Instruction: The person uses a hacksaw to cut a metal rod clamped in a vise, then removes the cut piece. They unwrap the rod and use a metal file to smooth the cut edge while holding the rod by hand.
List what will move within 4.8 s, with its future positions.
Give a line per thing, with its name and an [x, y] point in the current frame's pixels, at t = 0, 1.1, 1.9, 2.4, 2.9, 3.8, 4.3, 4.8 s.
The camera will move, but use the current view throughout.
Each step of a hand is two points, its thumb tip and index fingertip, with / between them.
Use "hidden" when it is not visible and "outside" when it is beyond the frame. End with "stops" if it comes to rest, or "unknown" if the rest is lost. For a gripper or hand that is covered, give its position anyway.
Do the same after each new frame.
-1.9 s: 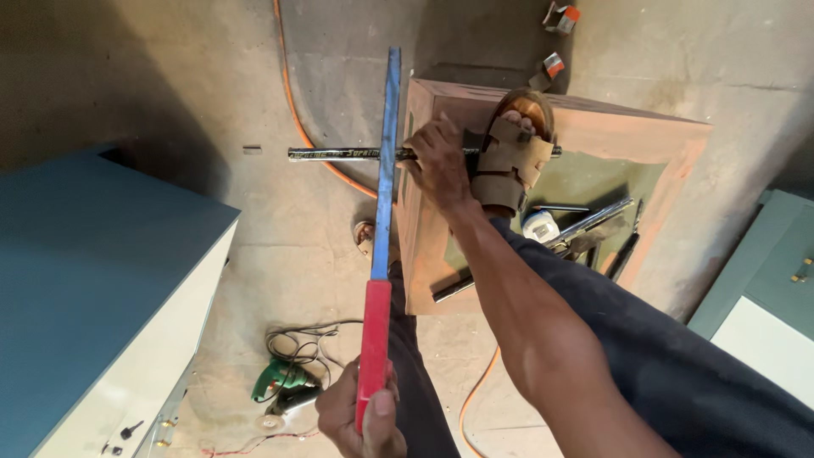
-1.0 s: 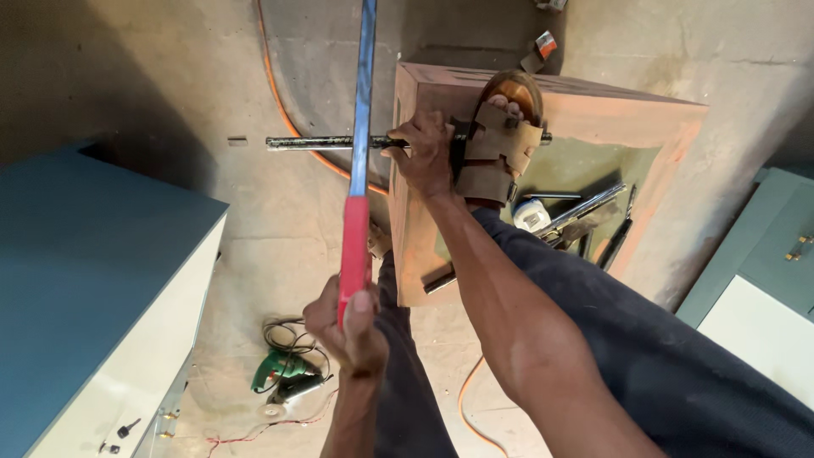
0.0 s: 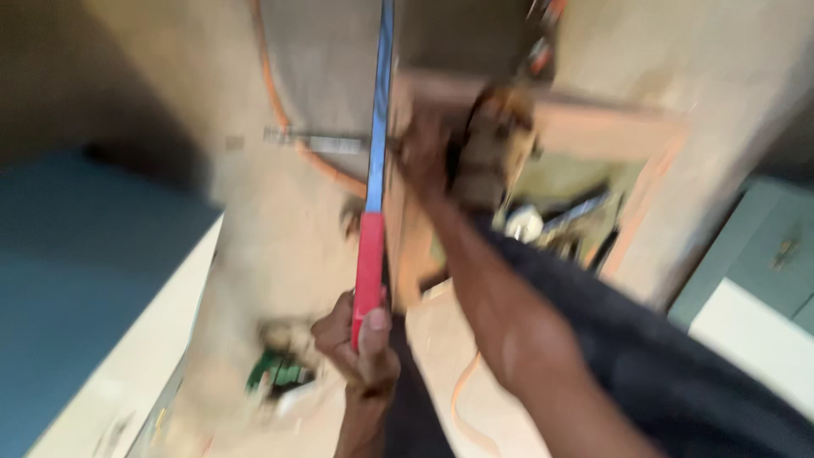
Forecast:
hacksaw with blue frame and red handle: [375, 178] [356, 67] [360, 78] [345, 215] [349, 186] [348, 180] [328, 196] [336, 153]
black metal rod: [394, 145] [392, 138] [385, 144] [381, 143] [378, 150] [375, 158] [374, 177] [375, 170]
left hand: [373, 309]/[380, 296] [364, 122]/[357, 140] [370, 132]/[368, 146] [361, 319]/[357, 310] [364, 293]/[350, 256] [378, 292]/[367, 272] [344, 277]/[347, 276] [372, 220]/[358, 238]
right hand: [373, 146]/[386, 132] [368, 138]/[380, 125] [355, 140]/[367, 131] [360, 149]/[369, 133] [355, 148]/[362, 136] [355, 156]/[362, 145] [351, 170]/[358, 157] [353, 172]/[362, 159]

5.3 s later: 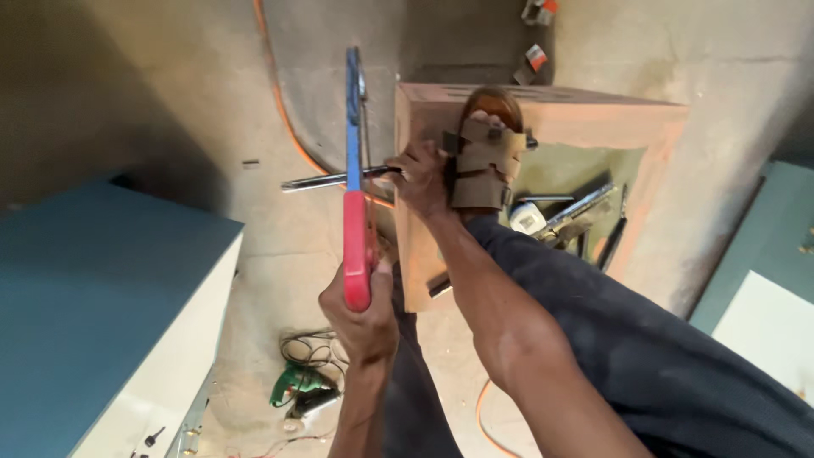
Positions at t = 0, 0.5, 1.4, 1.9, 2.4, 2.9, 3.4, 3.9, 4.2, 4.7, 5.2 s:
hacksaw with blue frame and red handle: [355, 184] [388, 112] [357, 164] [361, 182] [379, 112] [331, 155] [359, 149] [370, 114] [373, 102] [374, 110] [362, 85]
black metal rod: [397, 167] [344, 174] [398, 161] [402, 160] [405, 156] [407, 160] [402, 160] [406, 159] [409, 161] [403, 162] [402, 162]
left hand: [381, 252]/[383, 244] [411, 144]/[408, 163] [377, 244]/[377, 247] [380, 274]/[377, 261] [392, 195]/[387, 195] [367, 234]/[360, 218] [385, 227]/[379, 222] [380, 143]/[375, 150] [384, 115]/[380, 117] [388, 145]/[384, 155] [377, 118]/[370, 133]
right hand: [379, 170]/[380, 156] [375, 146]/[386, 131] [366, 153]/[382, 136] [374, 161]/[388, 149] [386, 160]/[389, 148] [396, 162]/[396, 148] [393, 168]/[392, 151] [391, 160]/[390, 146] [385, 156]/[389, 143] [380, 170]/[383, 162] [380, 149]/[381, 141]

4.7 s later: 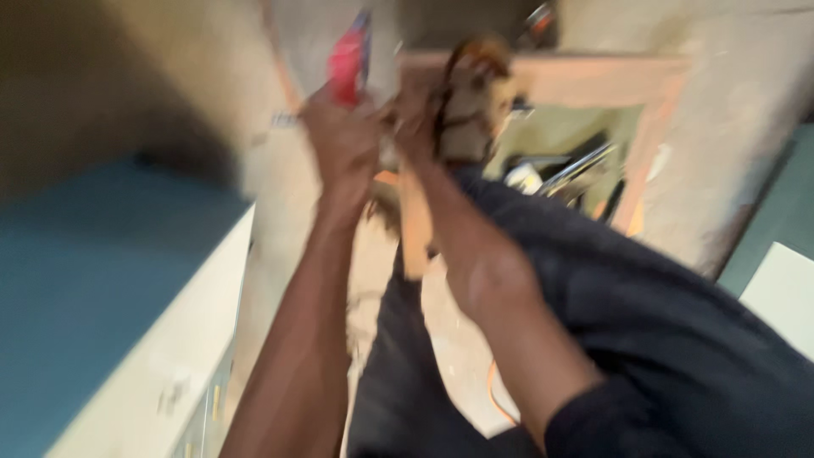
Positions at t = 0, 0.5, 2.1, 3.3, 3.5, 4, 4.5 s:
hacksaw with blue frame and red handle: [350, 57] [339, 32] [326, 87] [342, 50] [325, 10] [237, 108] [256, 127]
black metal rod: [388, 117] [387, 117] [374, 121] [375, 115] [381, 119] [293, 111] [293, 111]
left hand: [365, 93]/[363, 105] [354, 67]/[350, 84] [344, 132]/[343, 143] outside outside [201, 248]/[198, 246] [208, 271]/[209, 271]
right hand: [365, 126]/[368, 117] [365, 104]/[365, 95] [355, 115]/[358, 105] [363, 118]/[368, 102] [367, 126]/[375, 111] [362, 42]/[342, 16] [357, 76]/[339, 46]

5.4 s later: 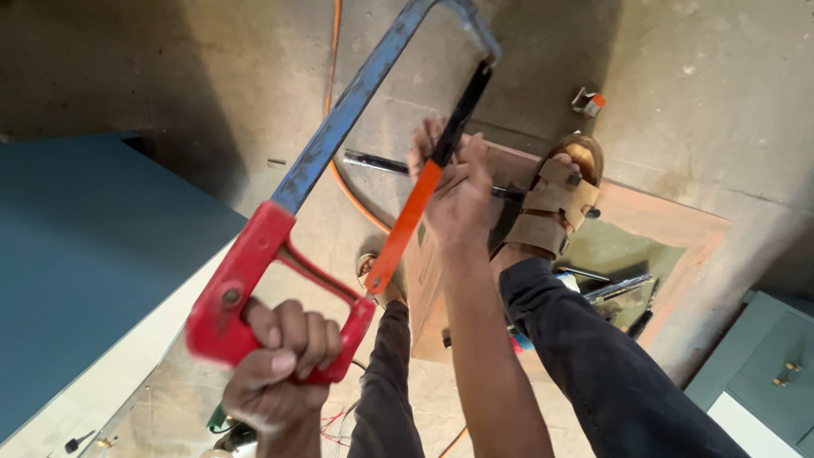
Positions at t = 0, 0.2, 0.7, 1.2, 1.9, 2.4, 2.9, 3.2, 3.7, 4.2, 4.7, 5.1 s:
hacksaw with blue frame and red handle: [343, 204] [337, 231] [366, 262] [400, 286] [377, 254] [418, 216] [428, 180] [440, 176] [443, 182] [395, 184] [466, 195] [471, 68]
black metal rod: [404, 168] [404, 168] [404, 168] [404, 168] [443, 177] [450, 179] [443, 180] stops
left hand: [276, 356]/[266, 346] [246, 426]/[244, 417] [216, 449]/outside outside [389, 435]/[359, 402] [409, 341]/[393, 334] [418, 283]/[411, 265] [432, 277]/[427, 263] [424, 278]/[424, 272] [376, 274]/[372, 272] [450, 298]/[445, 290] [504, 85]/[473, 98]
right hand: [482, 140]/[449, 122] [533, 89]/[500, 80] [479, 81]/[472, 80] [451, 83]/[430, 56] [429, 182]/[435, 159] [446, 178]/[453, 168] [443, 177]/[447, 175] [445, 173]/[449, 173] [444, 175]/[449, 180] [445, 179]/[452, 175] [447, 175]/[452, 175] [445, 175]/[448, 181]

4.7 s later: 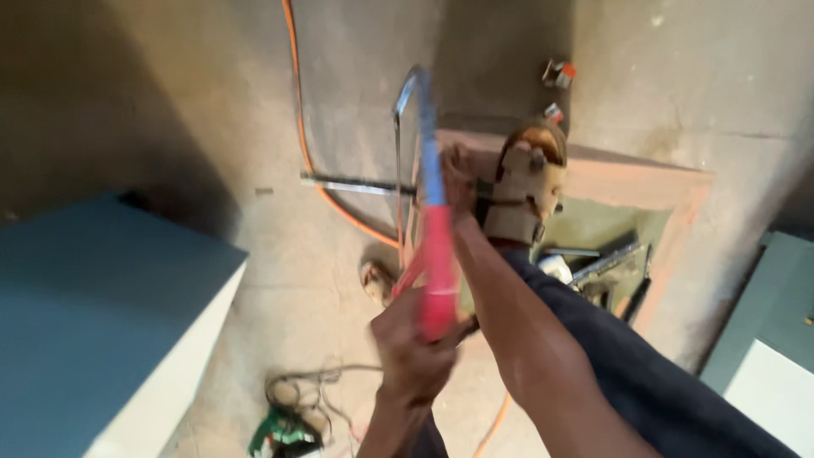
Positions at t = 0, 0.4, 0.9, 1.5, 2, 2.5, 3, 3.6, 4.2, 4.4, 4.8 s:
hacksaw with blue frame and red handle: [426, 204] [390, 88] [426, 128] [325, 210] [349, 221] [340, 217] [375, 241] [384, 149] [401, 184] [391, 304] [382, 295]
black metal rod: [413, 191] [417, 190] [380, 183] [413, 188] [392, 189] [412, 194] [415, 192] [428, 192] [421, 193] stops
left hand: [430, 306]/[423, 300] [424, 98]/[403, 114] [425, 190]/[407, 203] [285, 338]/[307, 336] [300, 350]/[321, 352] [281, 358]/[306, 356] [392, 337]/[377, 337] [398, 217]/[388, 204] [421, 278]/[417, 265] [413, 420]/[397, 384] [410, 385]/[399, 374]
right hand: [421, 178]/[426, 177] [418, 179]/[423, 183] [417, 169]/[419, 155] [421, 185]/[431, 178] [420, 172]/[429, 161] [418, 177]/[428, 170] [422, 167]/[429, 175] [417, 174]/[420, 177] [417, 182]/[429, 172] [417, 183]/[423, 174] [409, 180]/[417, 174]

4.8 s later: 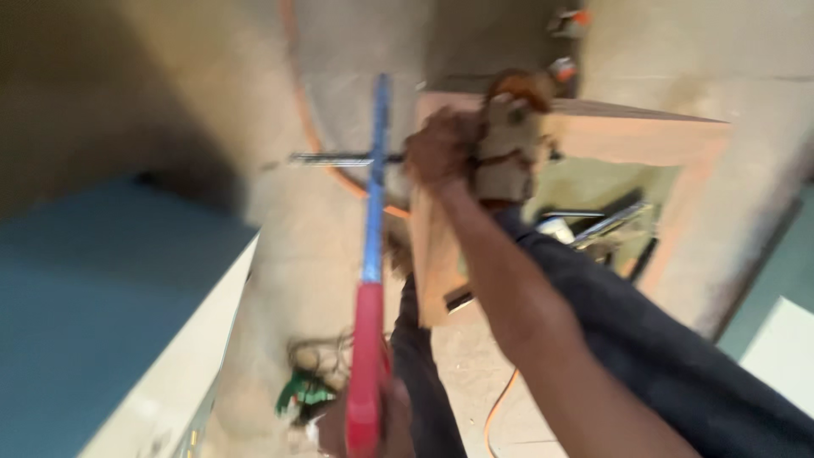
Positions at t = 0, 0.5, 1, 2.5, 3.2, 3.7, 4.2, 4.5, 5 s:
hacksaw with blue frame and red handle: [371, 267] [377, 289] [366, 252] [353, 201] [244, 229] [395, 148] [528, 239] [546, 276] [512, 427]
black metal rod: [404, 158] [410, 154] [408, 160] [418, 152] [442, 36] outside [692, 345] [663, 376] outside
left hand: [402, 353]/[390, 343] [389, 394]/[381, 391] [392, 313]/[377, 305] [379, 280]/[373, 269] [362, 273]/[339, 240] [390, 277]/[409, 263] [489, 305]/[499, 295] [504, 324]/[528, 300] [273, 442]/[260, 419]
right hand: [404, 149]/[412, 142] [409, 143]/[415, 143] [409, 143]/[415, 144] [417, 141]/[426, 138] [412, 78]/[421, 62] outside [672, 343]/[677, 338] [641, 364]/[651, 363] outside

